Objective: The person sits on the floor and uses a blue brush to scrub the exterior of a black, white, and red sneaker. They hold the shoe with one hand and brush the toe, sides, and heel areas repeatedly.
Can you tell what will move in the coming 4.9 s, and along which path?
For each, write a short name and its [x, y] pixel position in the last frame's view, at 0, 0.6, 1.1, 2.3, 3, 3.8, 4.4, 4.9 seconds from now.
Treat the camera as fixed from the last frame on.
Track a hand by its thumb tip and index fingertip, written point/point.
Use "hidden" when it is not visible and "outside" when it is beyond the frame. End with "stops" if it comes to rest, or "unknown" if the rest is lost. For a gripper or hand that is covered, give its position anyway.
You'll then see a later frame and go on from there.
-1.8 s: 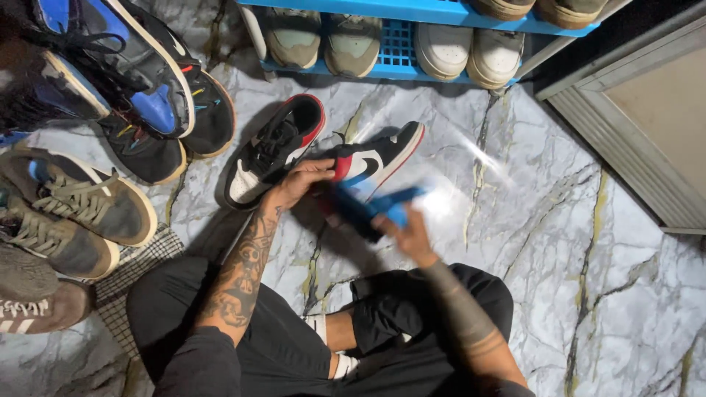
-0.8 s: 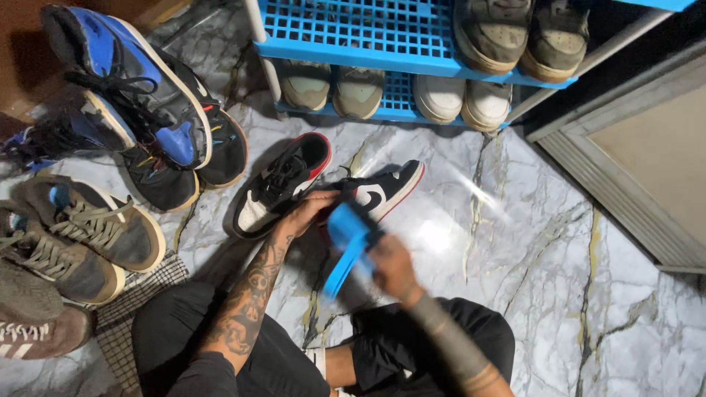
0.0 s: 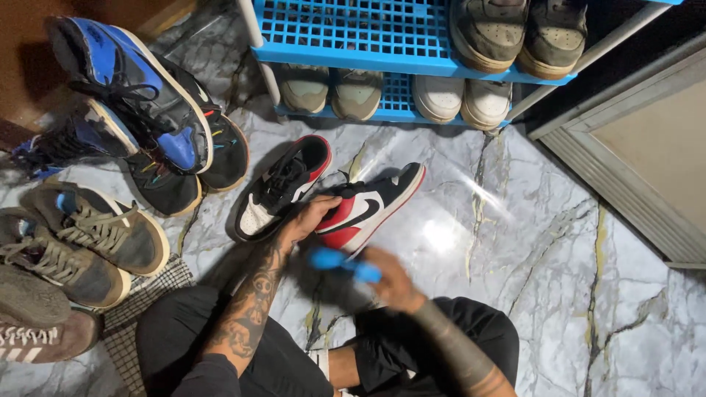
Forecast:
black, white and red sneaker: [370, 210] [368, 210] [387, 190] [370, 211] [367, 215] [375, 195] [361, 217] [360, 215]
blue scrub brush: [342, 267] [327, 286] [357, 218] [451, 182] [420, 191] [347, 228] [415, 191] [448, 184]
right hand: [366, 276]/[366, 275] [357, 297]/[350, 274] [386, 246]/[383, 243] [442, 205]/[442, 209] [431, 217]/[420, 216] [375, 255]/[372, 249] [418, 218]/[418, 223] [442, 203]/[444, 206]

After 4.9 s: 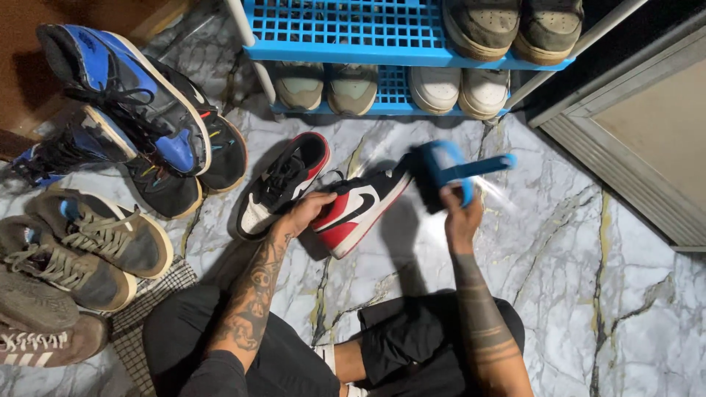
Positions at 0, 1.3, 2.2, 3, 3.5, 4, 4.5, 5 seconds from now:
black, white and red sneaker: [360, 210] [354, 212] [370, 207] [367, 209] [365, 212] [371, 206] [375, 191] [365, 219]
blue scrub brush: [447, 174] [391, 202] [461, 176] [418, 188] [420, 188] [337, 273] [356, 233] [438, 192]
left hand: [339, 195]/[347, 197] [337, 199]/[340, 202] [340, 196]/[343, 204] [339, 200]/[343, 202] [338, 203]/[341, 205] [338, 200]/[342, 200] [333, 201]/[339, 198] [343, 205]/[345, 212]
right hand: [441, 194]/[444, 196] [396, 223]/[400, 218] [450, 200]/[452, 197] [428, 212]/[421, 215] [423, 208]/[425, 211] [350, 275]/[358, 266] [379, 250]/[381, 248] [427, 212]/[438, 222]

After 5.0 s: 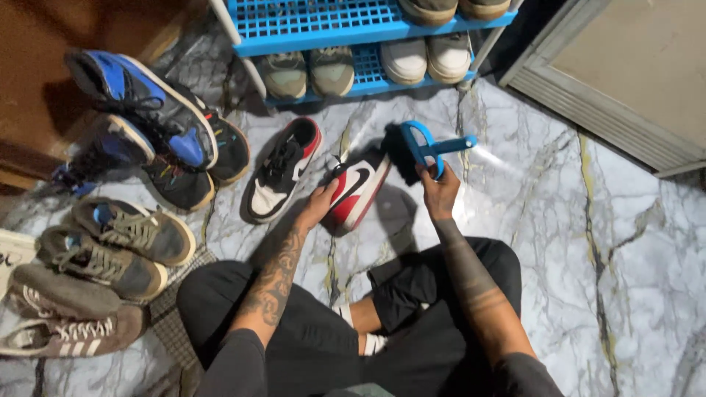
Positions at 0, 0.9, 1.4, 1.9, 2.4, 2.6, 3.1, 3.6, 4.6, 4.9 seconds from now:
black, white and red sneaker: [360, 190] [353, 229] [366, 226] [360, 228] [368, 224] [364, 228] [376, 216] [377, 219] [381, 216] [377, 220]
blue scrub brush: [419, 151] [371, 229] [445, 204] [410, 204] [406, 206] [380, 222] [378, 222] [452, 196] [374, 219] [434, 198]
left hand: [338, 178]/[341, 187] [325, 211]/[324, 229] [331, 210]/[326, 227] [339, 238]/[303, 229] [346, 231]/[323, 223] [332, 230]/[322, 225] [334, 225]/[319, 223] [338, 222]/[320, 225] [346, 240]/[342, 220] [348, 226]/[328, 222]
right hand: [412, 171]/[424, 178] [390, 249]/[392, 243] [435, 223]/[440, 227] [412, 226]/[418, 231] [415, 232]/[418, 229] [388, 239]/[392, 233] [393, 245]/[392, 234] [445, 217]/[450, 207] [381, 246]/[377, 243] [435, 222]/[435, 219]

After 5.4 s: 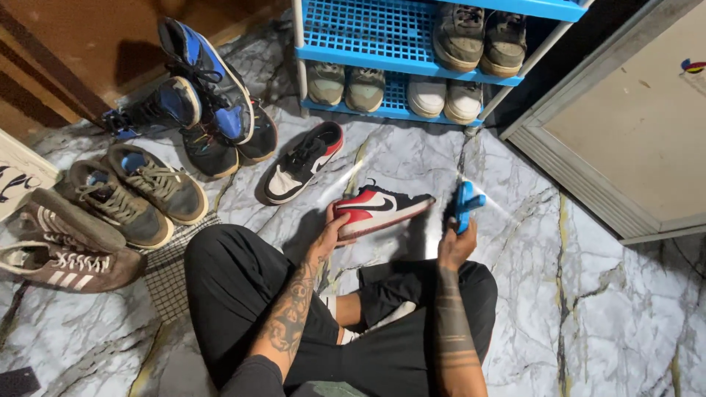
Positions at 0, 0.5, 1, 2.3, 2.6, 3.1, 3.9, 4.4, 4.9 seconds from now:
blue scrub brush: [463, 205] [409, 205] [359, 229] [371, 220] [444, 206] [458, 203] [452, 205] [452, 203] [408, 207]
left hand: [350, 211]/[338, 199] [349, 213]/[342, 197] [343, 223]/[340, 217] [335, 209]/[333, 203] [355, 206]/[345, 197] [357, 209]/[346, 198] [351, 205]/[348, 195] [354, 205]/[350, 193] [358, 208]/[351, 197]
right hand: [447, 223]/[450, 222] [409, 226]/[410, 221] [374, 248]/[376, 243] [384, 240]/[381, 231] [435, 231]/[437, 226] [447, 221]/[452, 221] [439, 228]/[442, 226] [439, 221]/[443, 220] [407, 223]/[411, 220]

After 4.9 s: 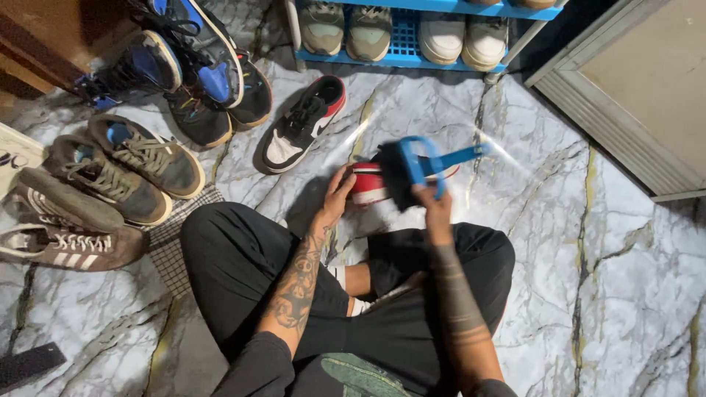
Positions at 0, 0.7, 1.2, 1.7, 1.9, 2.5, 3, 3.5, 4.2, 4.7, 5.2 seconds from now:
black, white and red sneaker: [381, 180] [389, 170] [405, 171] [406, 170] [394, 175] [405, 174] [410, 171] [402, 172] [398, 175] [402, 176] [391, 176]
blue scrub brush: [419, 170] [439, 159] [376, 182] [386, 179] [397, 175] [377, 181] [389, 182] [471, 168] [444, 167] [487, 169] [434, 162]
left hand: [363, 174]/[356, 160] [355, 170]/[352, 157] [346, 184]/[342, 170] [363, 171]/[360, 156] [355, 172]/[353, 161] [351, 189]/[343, 178] [365, 168]/[362, 159] [360, 171]/[357, 159] stops
right hand: [418, 187]/[423, 184] [431, 180]/[439, 186] [385, 205]/[390, 196] [400, 215]/[402, 198] [402, 198]/[407, 193] [384, 201]/[390, 196] [403, 217]/[404, 206] [453, 193]/[461, 186] [440, 198]/[443, 189] [469, 184]/[474, 186] [430, 180]/[434, 184]

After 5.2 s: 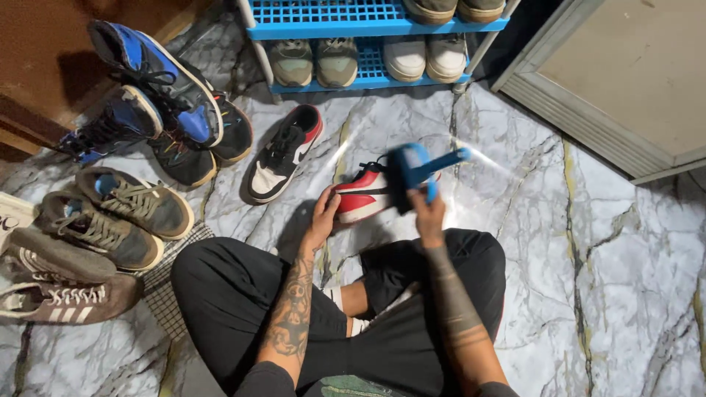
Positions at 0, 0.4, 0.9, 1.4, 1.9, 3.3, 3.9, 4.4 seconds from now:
black, white and red sneaker: [375, 193] [389, 186] [380, 197] [385, 202] [374, 192] stops
blue scrub brush: [414, 174] [363, 201] [432, 177] [473, 179] [446, 174] [450, 176] [421, 181] [455, 178]
left hand: [342, 193]/[339, 183] [336, 202]/[333, 186] [357, 208]/[342, 184] [364, 214]/[344, 187] [351, 216]/[333, 192] [342, 220]/[327, 197] [342, 219]/[329, 197] [353, 220]/[330, 186]
right hand: [412, 192]/[416, 195] [373, 225]/[376, 215] [425, 200]/[430, 198] [457, 194]/[465, 202] [432, 191]/[440, 193] [435, 192]/[443, 197] [418, 199]/[425, 202] [437, 193]/[442, 200]

